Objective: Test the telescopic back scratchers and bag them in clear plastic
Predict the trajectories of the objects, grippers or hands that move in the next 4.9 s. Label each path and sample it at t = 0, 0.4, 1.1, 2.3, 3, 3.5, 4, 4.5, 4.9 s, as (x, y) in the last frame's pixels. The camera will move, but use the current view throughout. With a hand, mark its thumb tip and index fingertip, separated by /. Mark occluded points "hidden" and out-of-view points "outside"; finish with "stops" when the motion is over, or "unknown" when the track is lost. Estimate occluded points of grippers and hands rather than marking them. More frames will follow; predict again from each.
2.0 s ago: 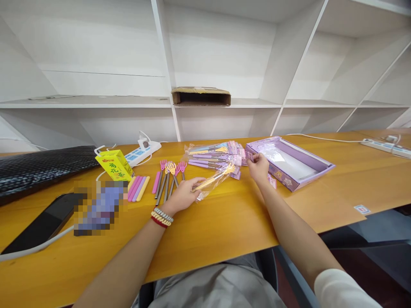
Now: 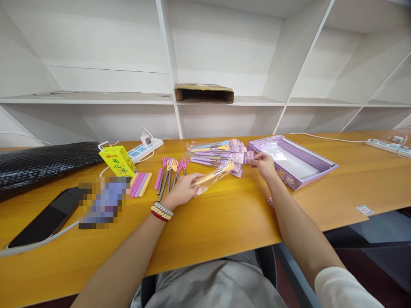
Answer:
bagged yellow back scratcher: (213, 175) (215, 178) (215, 177) (216, 177) (214, 163) (217, 149) (216, 150) stops
purple label card: (249, 157) (248, 162) (246, 164) (241, 162) (238, 160) (239, 152) stops
left hand: (198, 186)/(205, 176) (199, 187)/(205, 178) (199, 187)/(205, 178) (202, 187)/(205, 178) (197, 166)/(191, 163) (201, 151)/(200, 151) (201, 153)/(201, 155) (203, 159)/(202, 160) (198, 160)/(199, 157)
right hand: (248, 161)/(256, 160) (249, 168)/(252, 157) (249, 167)/(248, 159) (246, 163)/(244, 159) (242, 161)/(244, 162) (240, 154)/(241, 154) (238, 156)/(244, 151) (237, 164)/(241, 156) (269, 154)/(267, 153)

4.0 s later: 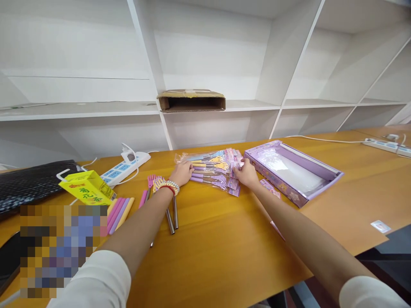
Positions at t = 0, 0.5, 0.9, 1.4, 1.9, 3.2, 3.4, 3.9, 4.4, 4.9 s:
empty clear plastic bag: hidden hidden hidden hidden (295, 177) (175, 205) (171, 202) (173, 203) (176, 206) (183, 208)
left hand: (194, 168)/(193, 169) (195, 175)/(194, 175) (189, 179)/(191, 173) (180, 202)/(181, 195) (178, 205)/(179, 201) unknown
right hand: (234, 168)/(240, 162) (234, 179)/(238, 169) (270, 167)/(267, 164) unknown

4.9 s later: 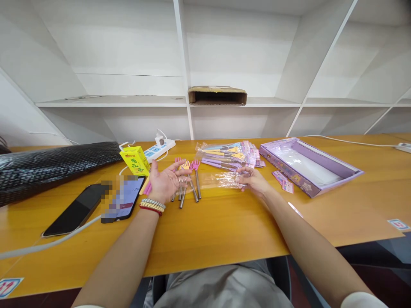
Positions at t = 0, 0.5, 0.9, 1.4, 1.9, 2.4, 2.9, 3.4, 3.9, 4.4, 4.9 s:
empty clear plastic bag: (207, 180) (202, 210) (202, 210) (204, 210) (203, 215) (206, 214) stops
yellow telescopic back scratcher: (184, 184) (184, 184) (185, 176) (192, 173) (221, 179) (227, 185) (230, 176) (231, 176) (227, 174) (216, 170) (205, 178)
left hand: (155, 159)/(186, 163) (189, 172)/(187, 175) (197, 181)/(189, 187) (193, 177)/(189, 183) (210, 186)/(208, 187) (214, 191)/(213, 191) (203, 180)/(204, 176) (208, 186)/(210, 183) (203, 180)/(202, 182) (192, 174)/(190, 186) (196, 172)/(197, 172)
right hand: (236, 181)/(237, 173) (235, 185)/(235, 179) (236, 184)/(237, 177) (240, 181)/(239, 176) (227, 186)/(228, 182) (227, 189)/(221, 183) (236, 177)/(231, 173) (236, 177)/(232, 173) (236, 178)/(230, 172) (245, 168)/(242, 169) (227, 189)/(228, 190)

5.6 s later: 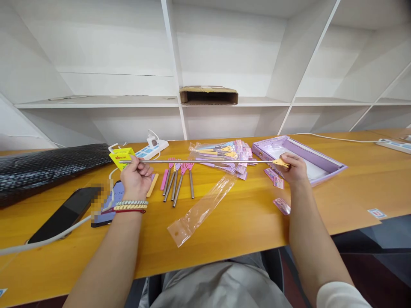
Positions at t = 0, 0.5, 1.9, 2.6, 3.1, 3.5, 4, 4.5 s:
yellow telescopic back scratcher: (204, 162) (206, 164) (212, 166) (210, 166) (214, 169) (218, 180) (214, 186) (220, 179)
left hand: (135, 154)/(141, 161) (119, 157)/(126, 162) (143, 165)/(126, 167) (192, 181)/(178, 163) (184, 172)/(177, 173) (197, 189)/(191, 197) (206, 189)/(208, 199) (211, 189)/(215, 184)
right hand: (280, 157)/(283, 161) (305, 155)/(308, 160) (306, 158)/(303, 157) (256, 161)/(252, 161) (254, 160)/(255, 159) (244, 164)/(247, 171) (229, 167)/(235, 176) (219, 179)/(217, 182)

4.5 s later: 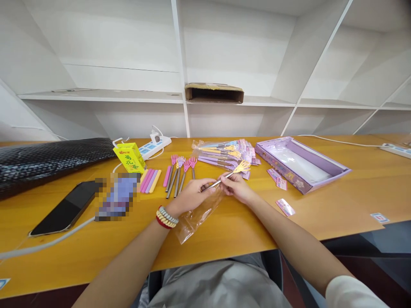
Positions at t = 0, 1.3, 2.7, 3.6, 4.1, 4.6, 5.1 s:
yellow telescopic back scratcher: (224, 177) (237, 169) (232, 173) (223, 182) (220, 184) (224, 183) (256, 184)
yellow handle sleeve: (155, 181) (195, 174) (198, 181) (192, 186) (196, 187) (203, 185) (253, 205)
left hand: (215, 187)/(219, 183) (193, 176)/(194, 174) (198, 182)/(199, 182) (194, 187)/(188, 194) (199, 188)/(191, 197) (207, 187)/(201, 194) (248, 201)/(246, 206)
right hand: (223, 178)/(220, 181) (244, 164)/(233, 167) (242, 165)/(234, 170) (238, 178)/(239, 178) (230, 181)/(233, 183) (236, 178)/(234, 174) (281, 142)/(261, 164)

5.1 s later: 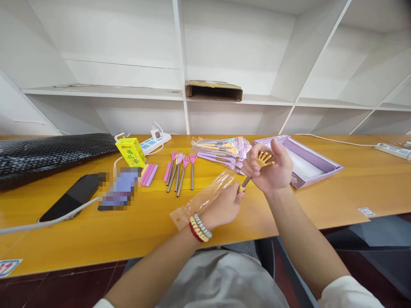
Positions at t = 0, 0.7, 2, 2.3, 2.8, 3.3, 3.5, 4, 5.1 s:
yellow telescopic back scratcher: (249, 177) (239, 183) (227, 186) (235, 171) (211, 166) (206, 173) (206, 174) (202, 174) (223, 160)
yellow handle sleeve: (240, 190) (234, 193) (226, 193) (229, 183) (198, 167) (191, 170) (188, 172) (181, 175) hidden
left hand: (242, 193)/(241, 198) (239, 199)/(232, 200) (237, 196)/(232, 199) (234, 188)/(231, 185) (203, 169)/(203, 169) (201, 175)/(204, 169) (203, 177)/(205, 171) (206, 176)/(205, 176) (163, 161)/(167, 160)
right hand: (271, 138)/(254, 159) (245, 158)/(249, 168) (226, 157)/(230, 169) (243, 140)/(237, 153) (232, 154)/(229, 164) (222, 165)/(223, 172) (218, 172)/(219, 175) (217, 173)/(221, 176) (305, 154)/(299, 161)

